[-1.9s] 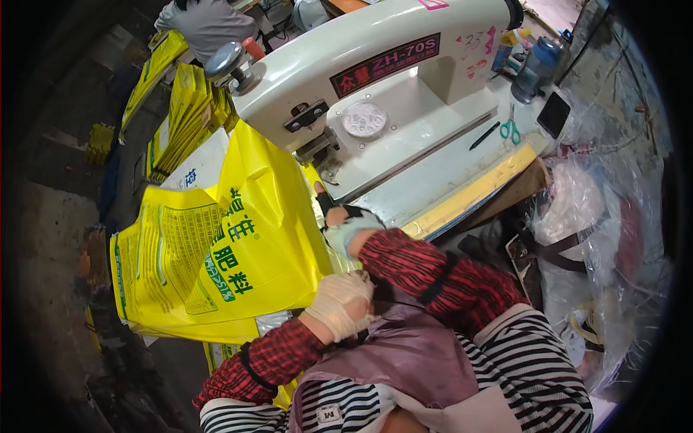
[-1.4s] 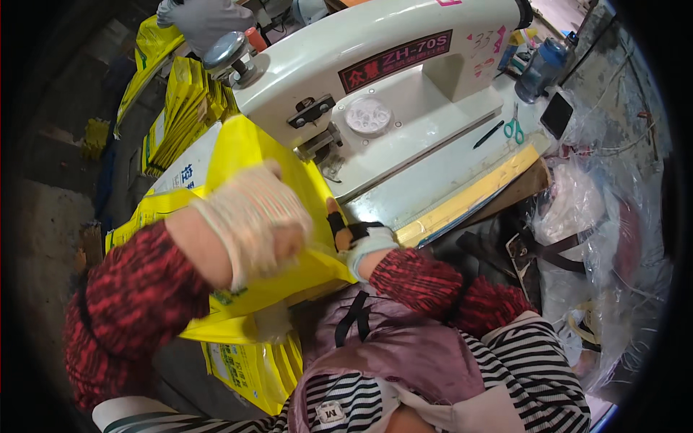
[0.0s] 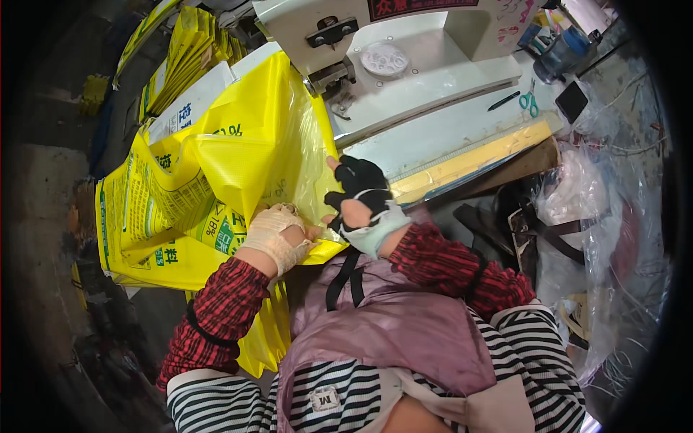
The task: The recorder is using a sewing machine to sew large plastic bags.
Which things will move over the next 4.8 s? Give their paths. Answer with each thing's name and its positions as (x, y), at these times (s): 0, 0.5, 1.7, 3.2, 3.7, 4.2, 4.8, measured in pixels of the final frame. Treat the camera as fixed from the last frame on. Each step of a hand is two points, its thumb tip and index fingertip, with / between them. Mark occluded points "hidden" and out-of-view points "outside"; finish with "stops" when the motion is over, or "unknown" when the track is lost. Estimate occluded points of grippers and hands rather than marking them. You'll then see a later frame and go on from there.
yellow printed plastic bag: (233, 173) (236, 169) (246, 171) (192, 115) (171, 143) (172, 179) (181, 198)
left hand: (314, 237)/(298, 229) (322, 218)/(313, 191) (355, 233)/(351, 222) (316, 154)/(316, 149) (233, 205)/(247, 196) (175, 245)/(179, 222) (190, 286)/(204, 254)
right hand: (334, 216)/(332, 192) (359, 215)/(358, 193) (349, 208)/(343, 195) (329, 149)/(331, 149) (284, 157)/(279, 133) (288, 186)/(285, 171) (247, 314)/(229, 307)

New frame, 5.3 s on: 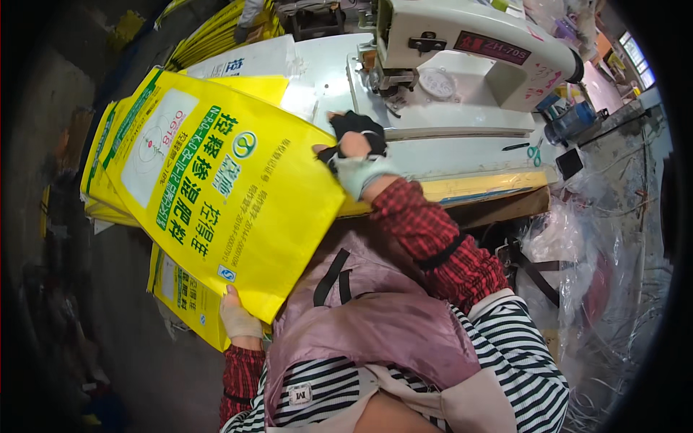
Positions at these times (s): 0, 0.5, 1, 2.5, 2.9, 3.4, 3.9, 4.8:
yellow printed plastic bag: (219, 184) (218, 190) (164, 296) (180, 279) stops
yellow printed plastic bag: (247, 91) (247, 91) (247, 91) (184, 141) (185, 139) (177, 147) (192, 165) (150, 214)
left hand: (228, 284)/(236, 274) (260, 308)/(266, 296) (239, 381)/(241, 377) (281, 157)/(275, 158) (255, 153)/(256, 160) (240, 167)/(242, 173) (215, 239)/(215, 243) (191, 320)/(172, 311)
right hand: (321, 183)/(329, 170) (352, 188)/(368, 162) (244, 260)/(250, 250) (326, 206)/(318, 206) (286, 153)/(285, 151) (271, 210)/(262, 198) (343, 124)/(358, 110) (291, 161)/(285, 154)

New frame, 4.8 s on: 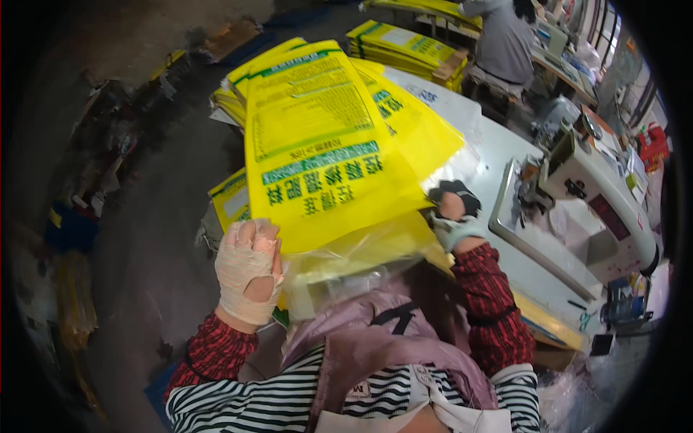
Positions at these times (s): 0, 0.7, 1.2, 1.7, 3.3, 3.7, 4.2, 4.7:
yellow printed plastic bag: (317, 152) (331, 158) (327, 161) (410, 157) (434, 148) (427, 142) (423, 138) (419, 137)
left hand: (278, 251)/(273, 233) (316, 232)/(311, 235) (231, 213)/(241, 225) (477, 82)/(474, 71) (481, 256)/(473, 250) (462, 246)/(458, 238) (454, 222)/(449, 216) (446, 202)/(446, 195)
right hand: (436, 205)/(434, 196) (434, 236)/(427, 226) (436, 242)/(433, 235) (431, 287)/(431, 271) (488, 239)/(491, 231) (464, 247)/(467, 241) (471, 242)/(475, 233) (473, 241)/(482, 225)

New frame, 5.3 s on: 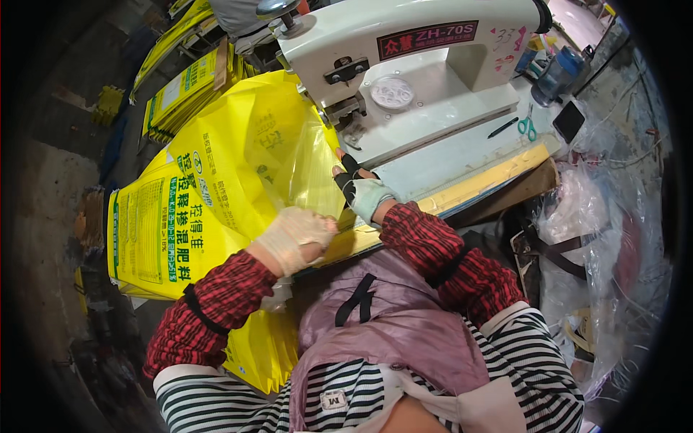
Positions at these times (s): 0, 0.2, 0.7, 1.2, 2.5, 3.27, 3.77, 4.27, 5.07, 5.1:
yellow printed plastic bag: (217, 186) (221, 182) (219, 185) (234, 211) (238, 146) (253, 181) (241, 192) (243, 193) stops
left hand: (324, 243)/(320, 230) (350, 230)/(347, 219) (296, 277)/(285, 254) (366, 294)/(359, 288) (327, 217)/(315, 198) (293, 193)/(288, 184) (324, 223)/(329, 222) (312, 239)/(301, 236) (323, 226)/(314, 213) (321, 223)/(311, 211)
right hand: (343, 199)/(340, 174) (343, 191)/(344, 171) (351, 203)/(342, 187) (347, 198)/(355, 196) (342, 174)/(352, 174) (346, 193)/(356, 199) (352, 228)/(348, 217) (359, 270)/(350, 256) (371, 264)/(361, 262) (371, 265)/(361, 262)

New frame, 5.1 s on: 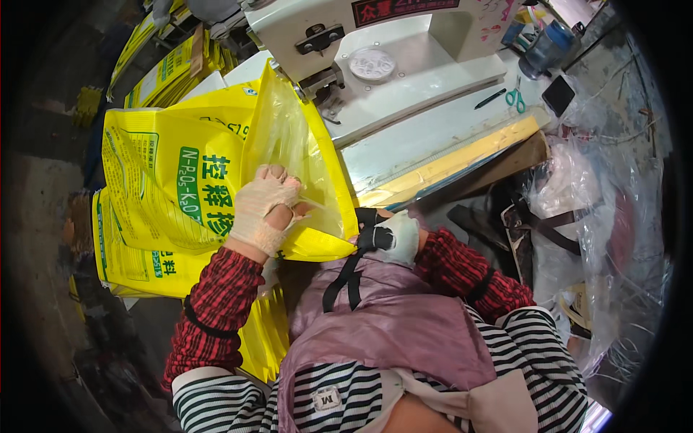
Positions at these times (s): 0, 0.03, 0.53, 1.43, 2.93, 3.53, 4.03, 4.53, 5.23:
yellow printed plastic bag: (222, 173) (223, 174) (236, 169) (240, 145) (147, 196) (122, 266) (175, 243) (173, 255) (174, 283)
left hand: (304, 205)/(294, 193) (302, 203)/(291, 191) (325, 185)/(327, 187) (340, 282)/(335, 277) (183, 250)/(185, 247) (172, 262)/(173, 264) (173, 299)/(186, 270) (248, 299)/(256, 287) (252, 333)/(258, 321)
right hand: (358, 243)/(347, 241) (358, 244)/(348, 241) (352, 221)/(347, 190) (343, 211)/(349, 208) (229, 119)/(236, 114) (237, 240)/(270, 219) (268, 359)/(254, 351) (304, 273)/(295, 271) (287, 186)/(288, 163)

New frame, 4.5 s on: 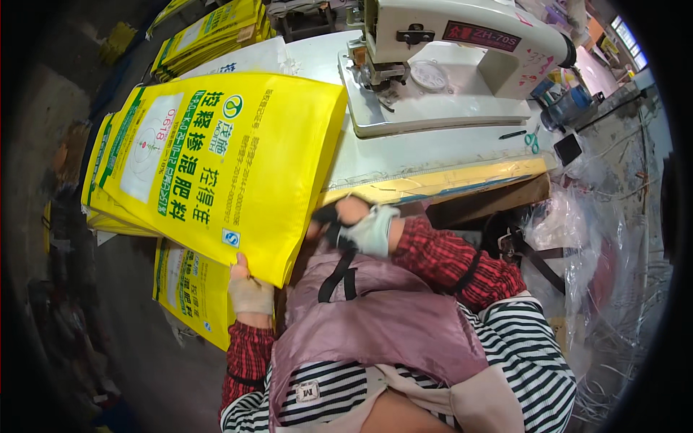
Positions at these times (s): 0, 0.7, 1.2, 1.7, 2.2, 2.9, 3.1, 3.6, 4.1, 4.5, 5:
yellow printed plastic bag: (211, 162) (212, 182) (173, 227) (140, 327) (170, 291) (164, 247) stops
yellow printed plastic bag: (119, 220) (119, 220) (119, 220) (119, 220) (119, 220) (119, 220) (171, 136) (168, 140) (183, 170) (180, 170) (180, 189)
left hand: (249, 254)/(260, 245) (236, 296)/(245, 286) (250, 314)/(259, 302) (237, 385)/(241, 380) (246, 338)/(256, 337) (293, 163)/(279, 154) (280, 164)/(276, 167) (174, 154)/(185, 159) (214, 239)/(209, 239) (212, 251)/(210, 255) (234, 300)/(235, 296)
right hand: (322, 237)/(312, 235) (338, 146)/(342, 128) (342, 182)/(351, 170) (217, 264)/(219, 245) (295, 245)/(297, 240) (326, 259)/(316, 256) (320, 190)/(318, 198) (307, 165)/(305, 166) (301, 165)/(306, 163) (340, 105)/(352, 90) (306, 105)/(300, 88)

